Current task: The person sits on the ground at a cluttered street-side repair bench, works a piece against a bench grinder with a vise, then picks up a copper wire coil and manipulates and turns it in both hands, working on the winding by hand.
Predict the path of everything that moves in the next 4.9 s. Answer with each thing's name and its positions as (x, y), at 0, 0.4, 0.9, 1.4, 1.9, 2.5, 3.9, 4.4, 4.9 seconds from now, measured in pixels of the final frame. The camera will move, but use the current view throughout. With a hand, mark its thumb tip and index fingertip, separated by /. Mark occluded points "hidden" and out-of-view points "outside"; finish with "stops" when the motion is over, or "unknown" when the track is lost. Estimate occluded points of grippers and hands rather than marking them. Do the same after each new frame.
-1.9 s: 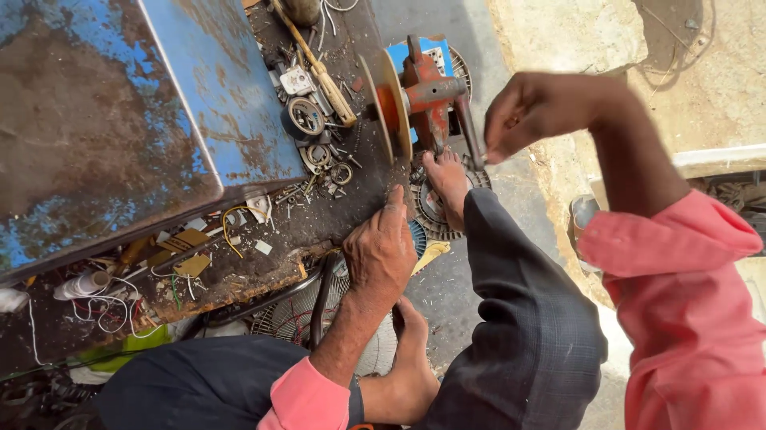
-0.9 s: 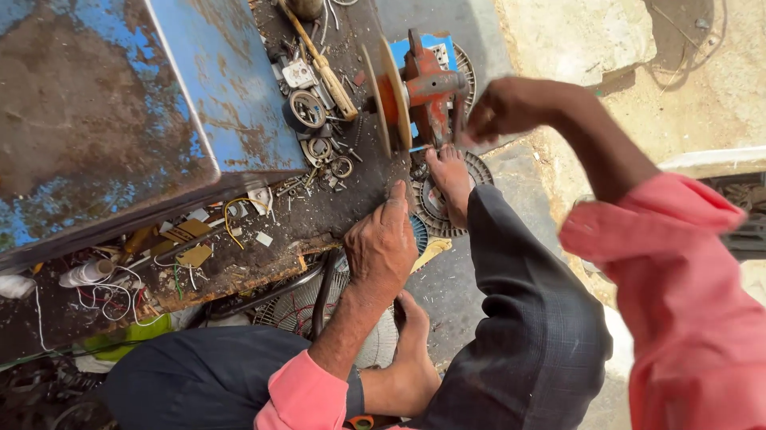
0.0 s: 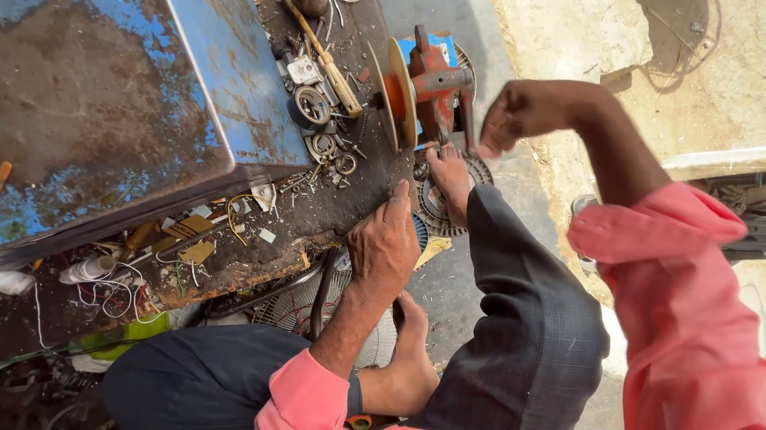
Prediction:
metal crank handle of the coil winder: (468, 122) (476, 123) (475, 129) (468, 123) (466, 115) (449, 57) (451, 57) (448, 53) (454, 44)
right hand: (489, 151)/(482, 149) (505, 148)/(498, 145) (502, 162)/(493, 157) (481, 151)/(480, 147) (471, 131)/(474, 134) (462, 27)/(461, 40) (479, 41)/(465, 37) (465, 23)/(462, 38) (471, 16)/(465, 25)

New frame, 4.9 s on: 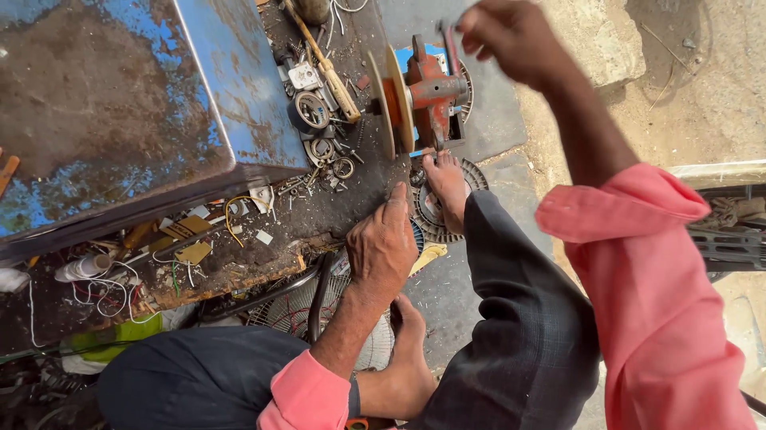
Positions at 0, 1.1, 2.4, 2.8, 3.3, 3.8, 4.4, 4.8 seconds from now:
metal crank handle of the coil winder: (450, 50) (475, 91) (455, 45) (463, 75) (464, 72) (464, 76) (467, 124) (477, 72)
right hand: (467, 22)/(461, 31) (512, 75)/(505, 80) (480, 18)/(474, 32) (468, 62)/(461, 64) (471, 58)/(468, 57) (474, 60)/(470, 60) (469, 147)/(469, 149) (514, 41)/(511, 35)

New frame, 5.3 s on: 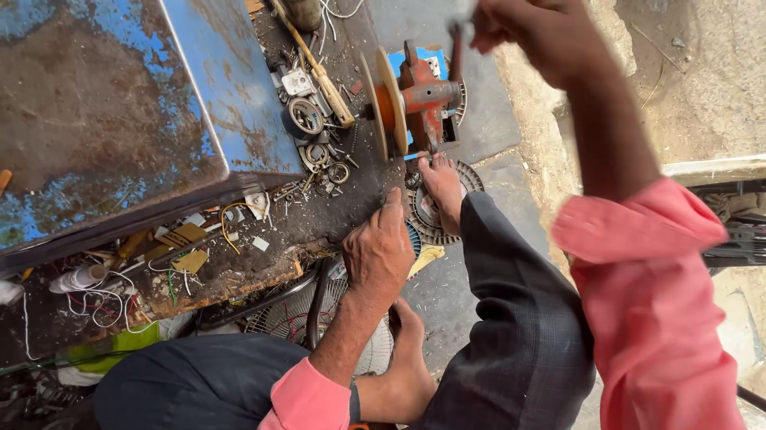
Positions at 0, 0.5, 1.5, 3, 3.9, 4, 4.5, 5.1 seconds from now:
metal crank handle of the coil winder: (456, 50) (458, 49) (451, 86) (459, 130) (476, 100) (463, 135) (470, 58) (449, 44)
right hand: (489, 15)/(485, 34) (497, 17)/(487, 33) (446, 89)/(455, 93) (475, 157)/(470, 159) (501, 88)/(496, 97) (488, 165)/(477, 163) (488, 52)/(491, 45) (461, 11)/(458, 17)

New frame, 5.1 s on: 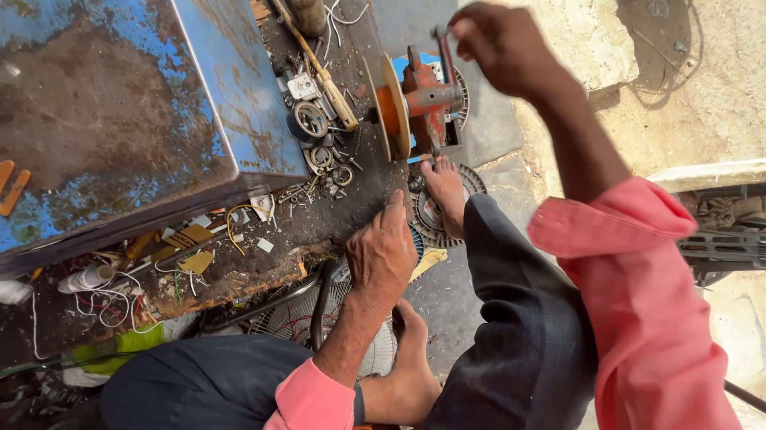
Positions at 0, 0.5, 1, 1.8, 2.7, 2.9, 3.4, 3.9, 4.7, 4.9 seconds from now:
metal crank handle of the coil winder: (445, 56) (442, 62) (443, 72) (465, 138) (471, 91) (451, 123) (457, 127) (456, 122) (473, 68) (469, 133)
two-disc spool with copper wire coil: (388, 107) (386, 114) (386, 113) (388, 116) (387, 112) (385, 111) (393, 108) (395, 109) (398, 108) (403, 107)
left hand: (403, 215)/(396, 193) (403, 216)/(396, 193) (405, 216)/(398, 195) (403, 215)/(396, 193) (403, 213)/(397, 192) (404, 213)/(398, 191) (410, 214)/(402, 191) (410, 213)/(403, 191) (413, 213)/(405, 189) (419, 215)/(411, 189)
right hand: (456, 25)/(454, 31) (457, 42)/(453, 50) (458, 62)/(452, 47) (487, 169)/(481, 166) (499, 72)/(490, 87) (464, 136)/(460, 137) (466, 147)/(474, 147) (466, 138)/(473, 137) (507, 16)/(502, 34) (482, 163)/(479, 157)

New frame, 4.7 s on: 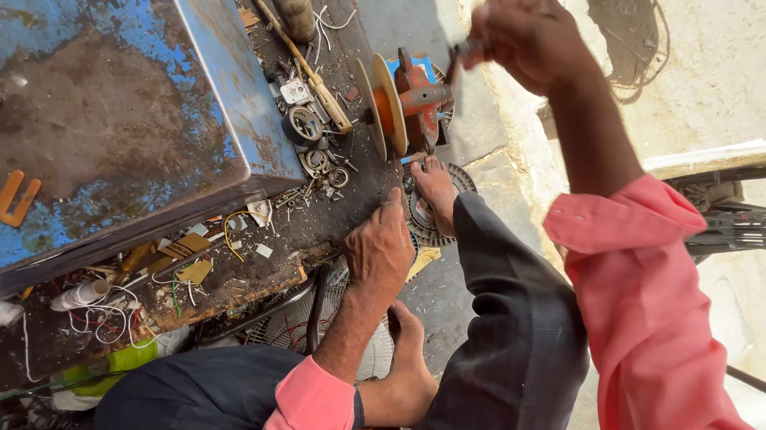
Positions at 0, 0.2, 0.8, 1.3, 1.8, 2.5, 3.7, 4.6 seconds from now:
metal crank handle of the coil winder: (454, 67) (452, 131) (448, 133) (439, 121) hidden hidden hidden hidden
two-disc spool with copper wire coil: (382, 107) (387, 108) (371, 110) (372, 97) (378, 92) (387, 85) (387, 99) (385, 102)
left hand: (401, 211)/(392, 188) (407, 213)/(398, 188) (385, 214)/(384, 193) (382, 232)/(382, 218) (402, 246)/(401, 236) (400, 269)/(394, 261) (368, 85)/(364, 81) (361, 72)/(360, 82)
right hand: (483, 15)/(480, 33) (466, 160)/(462, 155) (457, 162)/(457, 156) (452, 84)/(441, 55) (360, 133)/(357, 21) (378, 142)/(363, 25) (382, 153)/(367, 45) (371, 145)/(366, 45)

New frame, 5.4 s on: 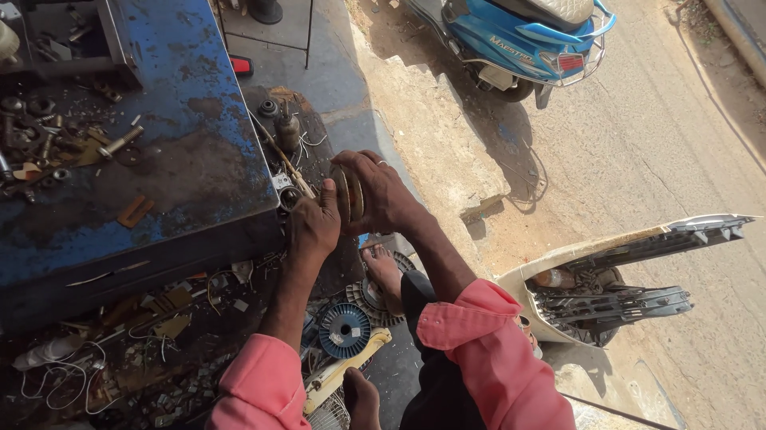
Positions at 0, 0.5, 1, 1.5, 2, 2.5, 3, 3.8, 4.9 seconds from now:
left hand: (332, 182)/(333, 201) (331, 194)/(329, 188) (329, 195)/(326, 188) (328, 190)/(325, 193) (330, 189)/(325, 194) (335, 188)/(331, 194) (330, 191)/(325, 190) (333, 180)/(333, 183) (340, 204)/(336, 193)
right hand: (340, 223)/(333, 157) (341, 227)/(333, 157) (347, 227)/(335, 161) (342, 224)/(329, 162) (337, 221)/(330, 159) (345, 228)/(343, 160) (339, 223)/(342, 161) (346, 223)/(344, 155) (362, 235)/(330, 165)

